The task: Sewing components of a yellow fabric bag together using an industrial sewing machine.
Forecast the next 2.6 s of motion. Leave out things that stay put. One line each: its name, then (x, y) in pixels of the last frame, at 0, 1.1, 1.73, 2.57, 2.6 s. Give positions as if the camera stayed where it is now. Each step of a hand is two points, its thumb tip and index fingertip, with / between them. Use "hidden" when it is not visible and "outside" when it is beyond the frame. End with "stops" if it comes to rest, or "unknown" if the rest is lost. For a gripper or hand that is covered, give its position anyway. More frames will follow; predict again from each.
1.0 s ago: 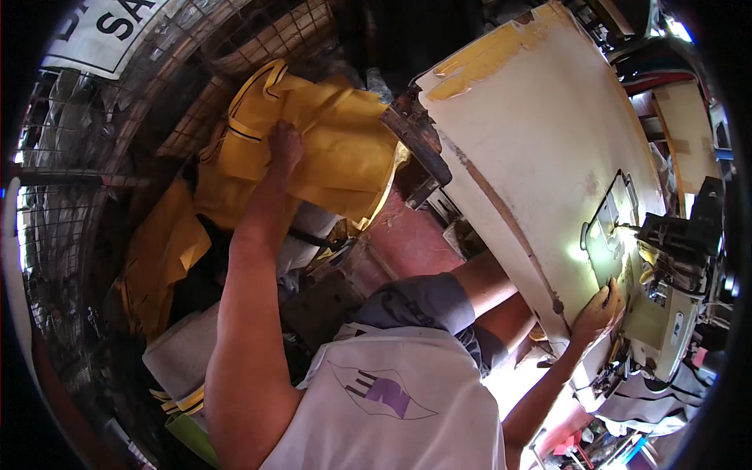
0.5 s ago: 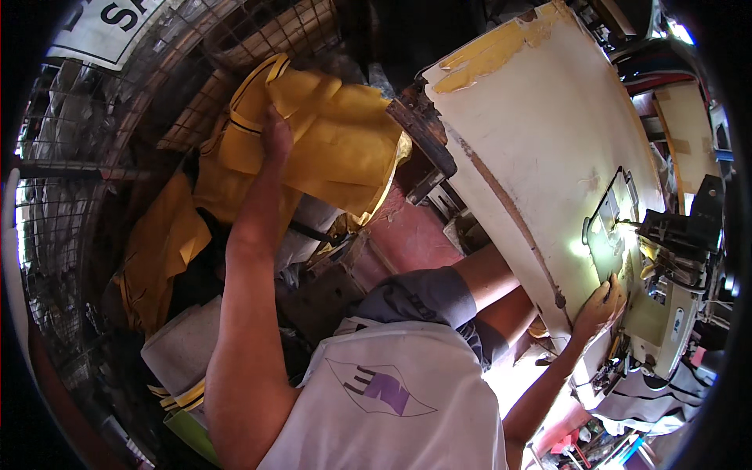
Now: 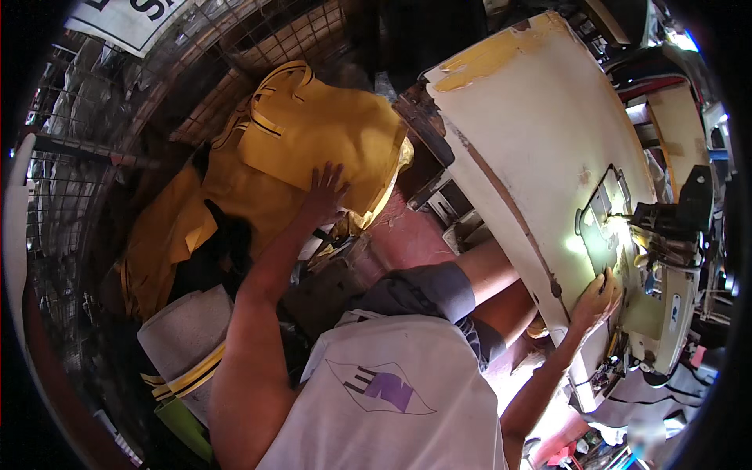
yellow fabric bag: (323, 136) (373, 161) stops
left hand: (345, 206)/(348, 185) (508, 234)/(512, 218) (473, 266)/(475, 257) (585, 232)/(602, 201) (586, 221)/(602, 192)
right hand: (602, 277)/(610, 269) (587, 457)/(583, 444) (601, 323)/(609, 317) (600, 330)/(609, 326) (600, 330)/(609, 326)

